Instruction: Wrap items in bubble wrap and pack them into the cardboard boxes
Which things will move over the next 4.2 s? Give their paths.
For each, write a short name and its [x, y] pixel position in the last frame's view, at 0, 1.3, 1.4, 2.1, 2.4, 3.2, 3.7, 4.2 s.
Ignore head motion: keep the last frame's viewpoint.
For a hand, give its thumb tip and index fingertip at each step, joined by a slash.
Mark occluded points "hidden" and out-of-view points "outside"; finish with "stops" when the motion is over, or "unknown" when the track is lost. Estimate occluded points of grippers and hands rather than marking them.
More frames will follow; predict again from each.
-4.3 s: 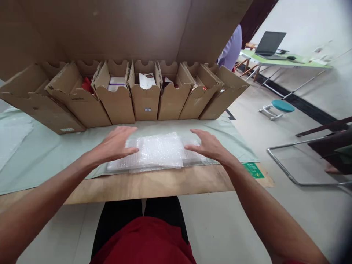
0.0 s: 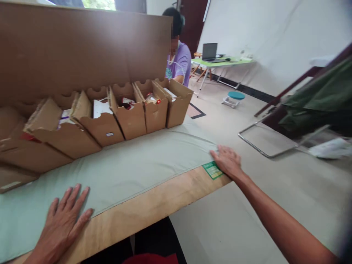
cardboard box with white "Super" carton: [177, 102] [179, 105] [183, 115] [207, 149] [200, 158] [158, 126] [161, 125] [164, 125]
left hand: [82, 210]/[84, 191] [100, 186]/[100, 176] [100, 185]/[99, 176] [109, 177]/[107, 165] [171, 172]/[165, 143] [145, 146]/[138, 134] [143, 153]/[137, 140] [143, 152]/[141, 141]
right hand: [211, 151]/[216, 147] [183, 111]/[183, 112] [188, 121]/[188, 122] [237, 175]/[239, 167] [239, 184]/[247, 159] [181, 133]/[184, 120] [163, 114]/[156, 109] [170, 122]/[155, 118]

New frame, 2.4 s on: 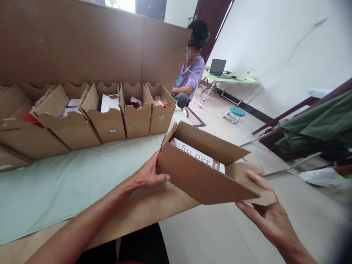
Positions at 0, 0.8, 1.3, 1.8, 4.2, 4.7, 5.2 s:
bubble wrap sheet: hidden hidden hidden hidden outside [70, 184] [116, 175]
cardboard box with white "Super" carton: [201, 166] [163, 128] [166, 129] [169, 129] [167, 126] stops
left hand: [172, 176]/[168, 147] [148, 147]/[142, 134] [144, 153]/[140, 139] [144, 153]/[143, 141] outside outside/[21, 229] [72, 180]/[86, 170]
right hand: [236, 196]/[247, 173] [184, 139]/[188, 127] [170, 118]/[163, 112] [174, 126]/[161, 120] [95, 208]/[94, 200] [118, 172]/[126, 155] [149, 167]/[146, 160]

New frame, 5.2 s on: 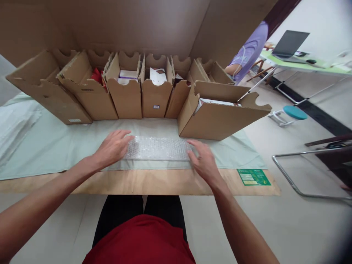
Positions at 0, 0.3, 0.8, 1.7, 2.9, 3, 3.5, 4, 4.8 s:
bubble wrap sheet: [158, 149] [158, 146] [159, 148] [133, 150] [126, 153] [126, 153] [133, 155] [139, 154] [139, 148]
left hand: [124, 143]/[133, 139] [129, 139]/[135, 137] [139, 146]/[148, 130] [110, 176]/[108, 171] [72, 160]/[69, 149] [76, 167]/[74, 150] [99, 182]/[106, 165] [96, 169]/[97, 168] [101, 150]/[96, 147]
right hand: [190, 150]/[187, 143] [185, 145]/[183, 145] [188, 156]/[192, 161] [184, 158]/[175, 156] [159, 154]/[160, 142] [163, 157]/[164, 145] [172, 166]/[166, 166] [182, 166]/[179, 165] [177, 148]/[181, 137]

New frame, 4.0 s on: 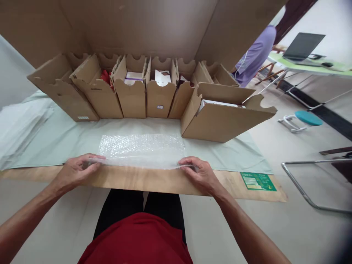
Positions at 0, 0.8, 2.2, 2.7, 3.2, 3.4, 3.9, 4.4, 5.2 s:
bubble wrap sheet: [142, 152] [142, 147] [152, 169] [149, 146] [150, 146] [149, 146] [148, 148] [147, 151] [150, 151]
left hand: [101, 163]/[101, 163] [106, 146]/[101, 144] [136, 180]/[147, 174] [138, 165]/[136, 146] [141, 166]/[140, 156] [139, 172]/[142, 161] [137, 158]/[138, 151] [141, 167]/[143, 157] [138, 161]/[138, 155]
right hand: [183, 165]/[180, 164] [179, 148]/[183, 137] [153, 218]/[149, 206] [150, 154]/[155, 141] [154, 170]/[149, 160] [156, 169]/[150, 166] [158, 153]/[156, 148] [153, 164]/[146, 158] [154, 155]/[151, 154]

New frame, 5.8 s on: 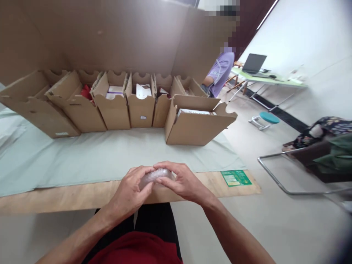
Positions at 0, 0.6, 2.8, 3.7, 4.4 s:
bubble wrap sheet: [156, 177] [200, 102] hidden hidden hidden
cardboard box with white "Super" carton: [195, 122] [199, 123] [199, 125] [167, 129] [153, 122]
left hand: [150, 180]/[156, 173] [182, 119]/[188, 115] [182, 131]/[179, 115] [133, 142]/[135, 130] [128, 133]/[127, 124]
right hand: [157, 178]/[151, 170] [203, 91]/[210, 97] [217, 131]/[216, 126] [195, 140]/[199, 130] [178, 131]/[182, 122]

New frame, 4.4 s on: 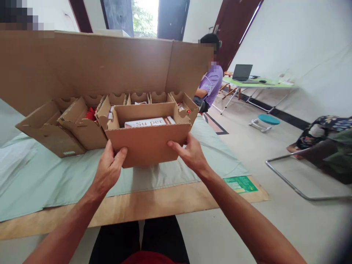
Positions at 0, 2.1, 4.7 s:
cardboard box with white "Super" carton: [150, 136] [214, 127] [197, 107]
cardboard box with red and pale items: [185, 106] [185, 106] [172, 118]
left hand: [127, 149]/[126, 141] [207, 150]/[202, 135] [173, 223]/[179, 206]
right hand: [171, 143]/[175, 134] [239, 129]/[221, 130] [178, 106]/[178, 114]

